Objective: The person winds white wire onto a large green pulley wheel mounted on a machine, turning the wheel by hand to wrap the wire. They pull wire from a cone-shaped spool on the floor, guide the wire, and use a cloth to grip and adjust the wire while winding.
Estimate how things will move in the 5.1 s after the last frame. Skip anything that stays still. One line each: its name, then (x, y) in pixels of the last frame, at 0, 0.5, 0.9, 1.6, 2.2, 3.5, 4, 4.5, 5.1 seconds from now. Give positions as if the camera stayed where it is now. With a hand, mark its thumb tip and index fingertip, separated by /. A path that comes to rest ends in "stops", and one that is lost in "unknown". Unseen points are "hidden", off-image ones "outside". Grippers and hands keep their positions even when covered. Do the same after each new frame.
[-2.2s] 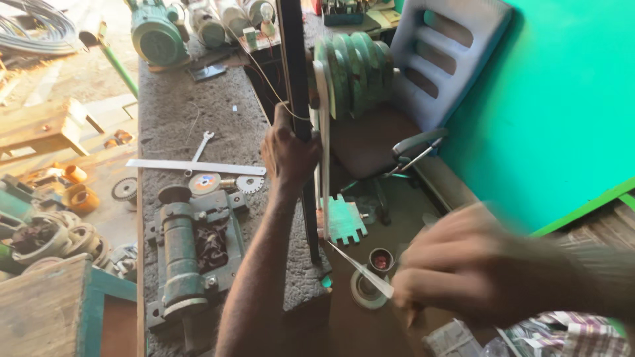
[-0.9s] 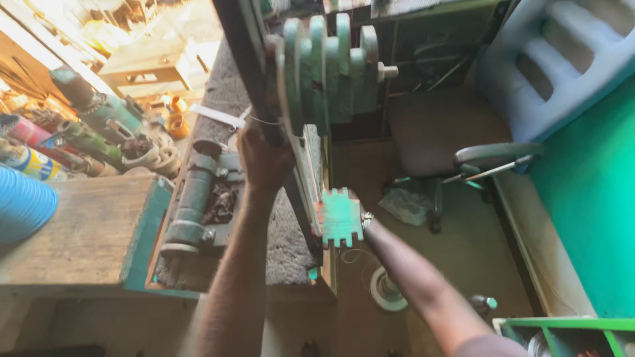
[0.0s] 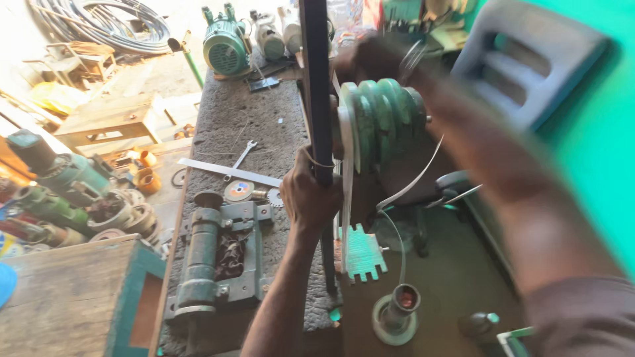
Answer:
black winding bar with green stepped pulley wheels: (372, 124) (330, 113) (359, 103) (325, 118) (300, 122) (319, 126) (315, 122) (337, 109) (369, 122)
white wire: (417, 178) (321, 216) (378, 325) (322, 204) (307, 204) (463, 226) (310, 209) (342, 308) (454, 163)
left hand: (330, 174)/(320, 150) (306, 164)/(293, 142) (319, 157)/(307, 139) (297, 169)/(286, 154) (286, 172)/(275, 159) (294, 176)/(283, 158) (300, 175)/(283, 165) (307, 163)/(294, 142) (329, 175)/(315, 150)
right hand: (343, 78)/(353, 74) (338, 300)/(347, 298) (450, 337)/(464, 332) (335, 238)/(327, 237) (330, 250)/(327, 244) (343, 177)/(340, 178) (330, 220)/(320, 218) (354, 355)/(353, 352) (366, 38)/(367, 28)

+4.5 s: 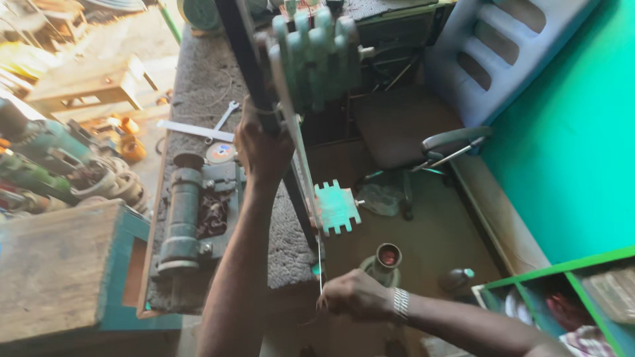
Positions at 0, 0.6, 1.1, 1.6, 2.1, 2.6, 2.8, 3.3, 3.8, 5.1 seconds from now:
black winding bar with green stepped pulley wheels: (313, 61) (346, 75) (302, 74) (282, 64) (341, 52) (363, 52) (367, 49) (316, 64) (256, 80) (319, 83)
white wire: (320, 263) (432, 119) (302, 175) (292, 174) (319, 153) (336, 153) (336, 151) (307, 164) (294, 170) (326, 182)
left hand: (283, 120)/(269, 98) (305, 132)/(290, 106) (276, 131)/(261, 114) (257, 170)/(237, 152) (303, 177)/(319, 187) (316, 186)/(328, 187) (316, 187)/(328, 187) (269, 153)/(237, 113) (255, 138)/(228, 119) (295, 137)/(264, 107)
right hand: (331, 304)/(330, 302) outside (318, 179)/(309, 171) (304, 176)/(307, 176) (317, 170)/(325, 175) (329, 168)/(332, 183) (330, 167)/(336, 183) (305, 180)/(308, 178) (294, 182)/(289, 176) (282, 166)/(283, 166)

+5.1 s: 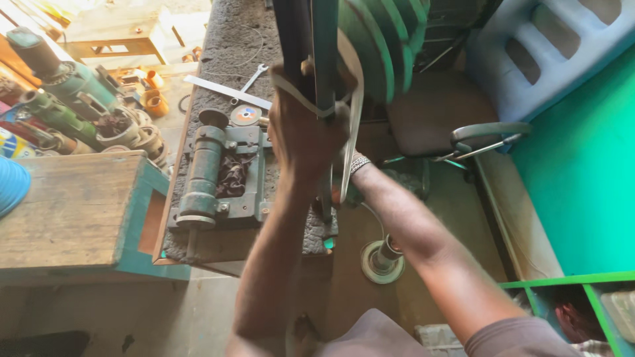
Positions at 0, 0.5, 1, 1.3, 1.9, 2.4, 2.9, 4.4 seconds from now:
black winding bar with green stepped pulley wheels: (369, 45) (355, 44) (224, 32) (326, 49) (390, 24) (362, 19) (392, 18) (385, 47)
white wire: (349, 159) (318, 154) (282, 137) (329, 148) (337, 146) (335, 126) (380, 243) (352, 126)
left hand: (334, 103)/(307, 65) (319, 85)/(296, 39) (238, 100)/(207, 84) (311, 106)/(278, 76) (354, 64)/(340, 24) (327, 48)/(318, 26) (348, 60)/(336, 36) (353, 79)/(333, 17)
right hand: (307, 136)/(308, 136) (320, 153)/(322, 150) (276, 155)/(277, 153) (294, 133)/(288, 131) (343, 137)/(342, 133) (339, 195)/(337, 195) (437, 263)/(441, 261) (360, 60)/(362, 57)

